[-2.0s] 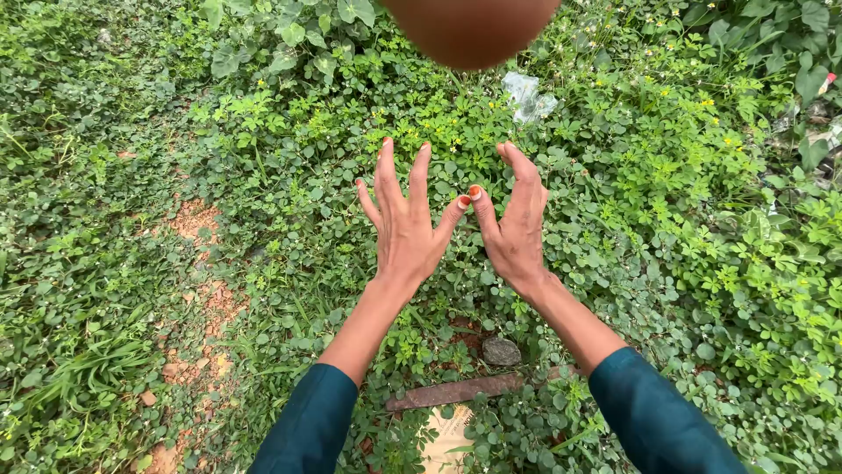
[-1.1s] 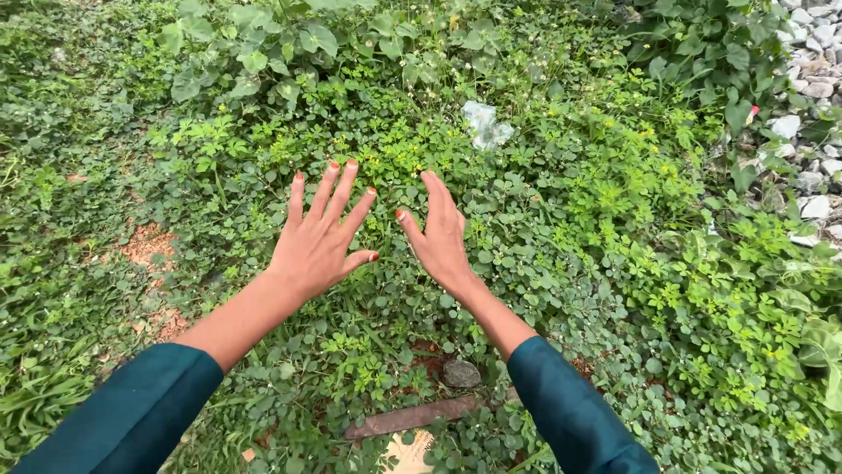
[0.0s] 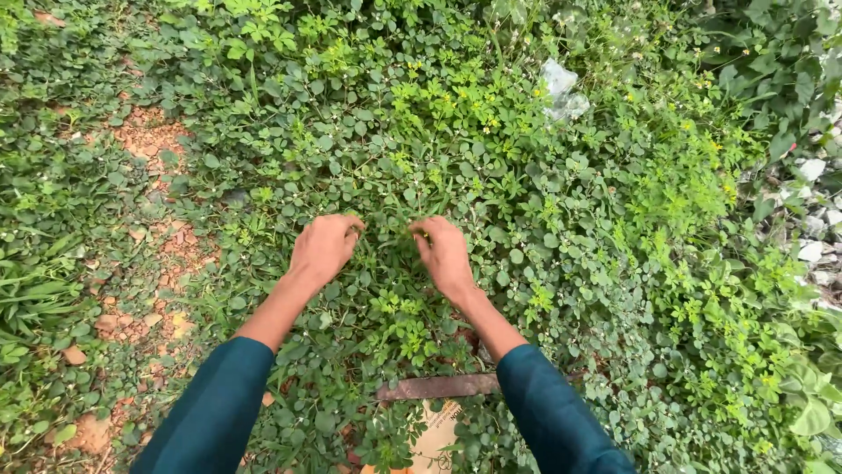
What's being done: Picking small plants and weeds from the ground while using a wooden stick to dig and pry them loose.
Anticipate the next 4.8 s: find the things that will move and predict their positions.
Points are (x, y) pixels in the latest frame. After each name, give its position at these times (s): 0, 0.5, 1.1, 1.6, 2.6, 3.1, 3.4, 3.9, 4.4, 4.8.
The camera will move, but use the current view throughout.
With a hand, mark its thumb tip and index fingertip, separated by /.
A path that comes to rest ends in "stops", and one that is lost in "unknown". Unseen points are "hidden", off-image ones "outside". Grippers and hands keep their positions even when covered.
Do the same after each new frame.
thin-stemmed weed sprig: hidden hidden hidden hidden (341, 271) (329, 268) (328, 267) (325, 264) (347, 207) (350, 230)
left hand: (352, 235)/(361, 227) (345, 257)/(352, 257) (337, 261)/(338, 256) (357, 271)/(351, 254) (342, 269)/(336, 271) (326, 267)/(324, 272) (324, 270)/(322, 276) (320, 267)/(320, 274) (345, 208)/(335, 217) (350, 229)/(347, 233)
right hand: (416, 237)/(412, 226) (420, 256)/(413, 241) (408, 257)/(409, 248) (391, 291)/(399, 282) (426, 293)/(429, 280) (460, 292)/(441, 284) (457, 289)/(436, 282) (454, 291)/(434, 282) (450, 287)/(431, 279) (443, 285)/(432, 273)

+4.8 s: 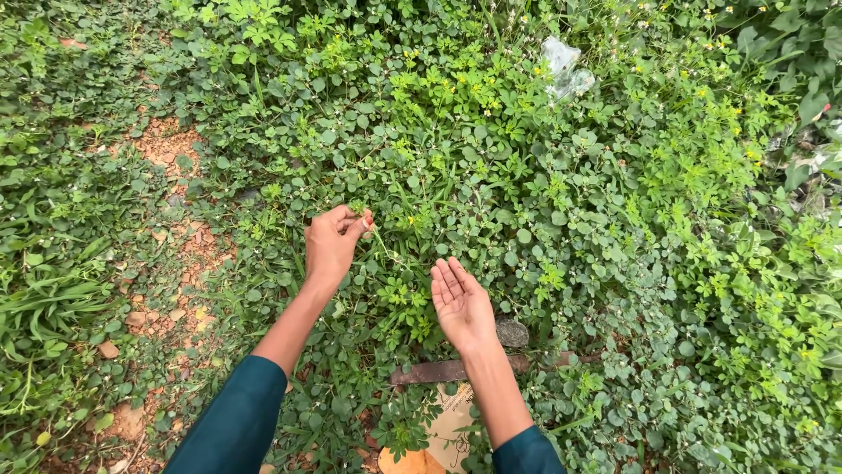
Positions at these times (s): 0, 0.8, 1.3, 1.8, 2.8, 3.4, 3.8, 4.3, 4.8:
thin-stemmed weed sprig: (367, 220) (401, 239) (392, 251) (382, 243) hidden hidden hidden hidden hidden
small bunch of leafy green weeds: hidden hidden hidden hidden (411, 292) (409, 288) (407, 292) (403, 289) (397, 255)
left hand: (367, 219)/(364, 223) (391, 225)/(379, 208) (389, 237)/(386, 236) (379, 255)/(384, 249) (395, 304)/(399, 286) (380, 302)/(392, 289) (374, 307)/(389, 299) (375, 304)/(381, 295) (404, 261)/(394, 257)
right hand: (461, 269)/(450, 259) (410, 258)/(408, 255) (418, 260)/(416, 255) (438, 299)/(435, 285) (422, 303)/(430, 298) (437, 292)/(433, 281) (445, 268)/(448, 263) (446, 272)/(448, 268) (438, 274)/(437, 272)

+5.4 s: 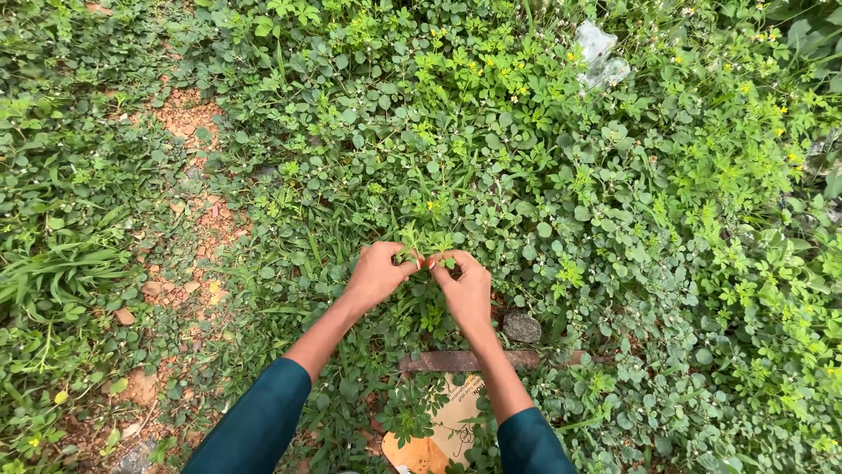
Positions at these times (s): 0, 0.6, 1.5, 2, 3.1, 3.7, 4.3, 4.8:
small bunch of leafy green weeds: (421, 248) (417, 247) (382, 241) (409, 279) (402, 296) (405, 304) (381, 249) (368, 257)
left hand: (416, 263)/(413, 260) (416, 267)/(418, 266) (387, 255)/(384, 238) (408, 285)/(408, 272) (382, 305)/(401, 284) (391, 313)/(403, 289) (388, 246)/(390, 240) (383, 252)/(393, 239)
right hand: (432, 265)/(435, 259) (432, 265)/(431, 258) (429, 270)/(423, 259) (445, 297)/(442, 286) (427, 292)/(417, 282) (429, 284)/(421, 275) (450, 261)/(446, 260) (414, 255)/(408, 243)

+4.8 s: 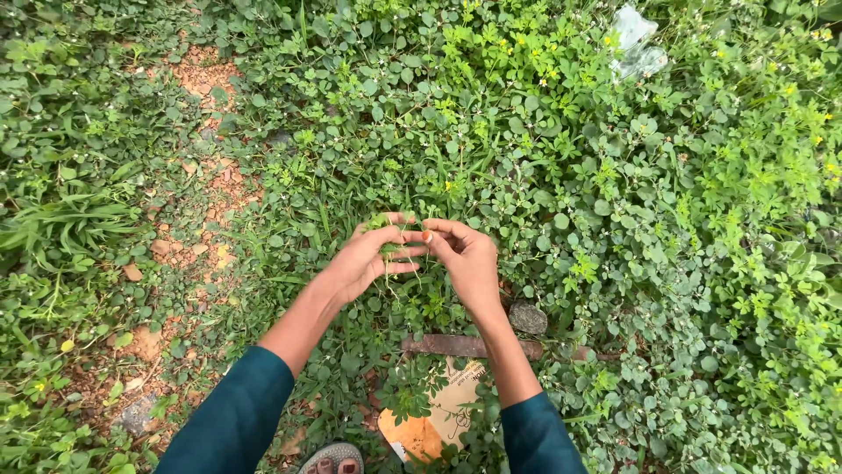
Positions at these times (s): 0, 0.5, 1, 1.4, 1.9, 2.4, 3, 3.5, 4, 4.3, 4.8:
flat rusty-brown pointed stick: (476, 348) (476, 348) (476, 348) (476, 348) (476, 348) (489, 334) (472, 336) (410, 270) (558, 281) (570, 300) (584, 314)
small bunch of leafy green weeds: (384, 234) (271, 203) (232, 225) stops
left hand: (399, 230)/(411, 217) (290, 204)/(286, 198) (215, 193)/(205, 203) (377, 212)/(361, 185) (469, 339)/(480, 337) (470, 346)/(477, 321) (485, 364)/(467, 326) (433, 303)/(401, 282) (445, 301)/(440, 286) (461, 287)/(472, 265) (414, 274)/(407, 258)
right hand: (431, 236)/(426, 223) (377, 237)/(372, 223) (331, 249)/(325, 233) (480, 251)/(475, 231) (576, 285)/(570, 264) (607, 276)/(602, 260) (570, 269)/(560, 252) (490, 273)/(481, 261) (552, 276)/(549, 282) (568, 303)/(564, 304) (587, 320)/(573, 293)

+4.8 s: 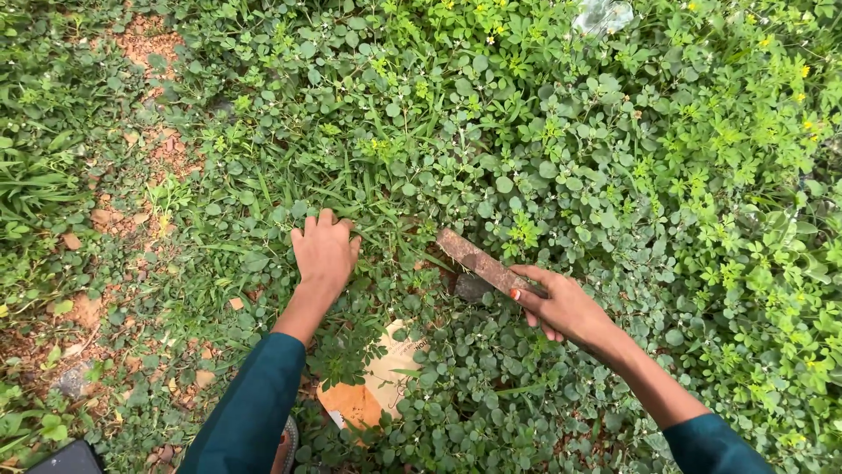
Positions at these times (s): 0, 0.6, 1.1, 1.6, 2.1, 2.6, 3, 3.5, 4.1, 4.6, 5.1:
flat rusty-brown pointed stick: (521, 290) (522, 284) (523, 301) (522, 295) (526, 292) (520, 297) (505, 318) (484, 308) (480, 315) (480, 336) (488, 334)
left hand: (357, 249)/(351, 232) (371, 246)/(389, 233) (387, 215)/(386, 209) (345, 225)/(351, 206) (399, 277)/(403, 276) (380, 248)/(389, 229) (368, 242)/(371, 243) (375, 237)/(378, 227) (372, 237)/(374, 225) (381, 225)/(381, 233) (373, 239)/(371, 246)
right hand: (515, 294)/(508, 268) (512, 286)/(505, 258) (516, 305)/(509, 279) (515, 297)/(509, 269) (519, 293)/(514, 263) (516, 302)/(509, 270) (499, 317)/(487, 278) (474, 298)/(463, 269) (473, 302)/(462, 272) (472, 326)/(463, 295) (481, 322)/(474, 292)

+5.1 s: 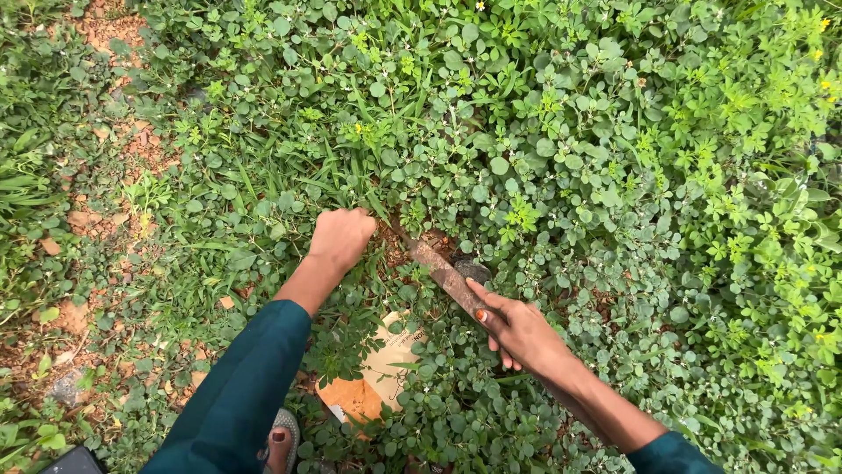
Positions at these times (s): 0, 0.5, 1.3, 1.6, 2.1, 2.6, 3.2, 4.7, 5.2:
flat rusty-brown pointed stick: (487, 316) (478, 314) (480, 324) (479, 325) (467, 328) (497, 340) (478, 322) stops
right hand: (478, 313)/(469, 281) (469, 311)/(457, 277) (466, 317)/(453, 282) (465, 318)/(451, 281) (454, 315)/(443, 278) (484, 335)/(476, 299) (467, 316)/(459, 280) stops

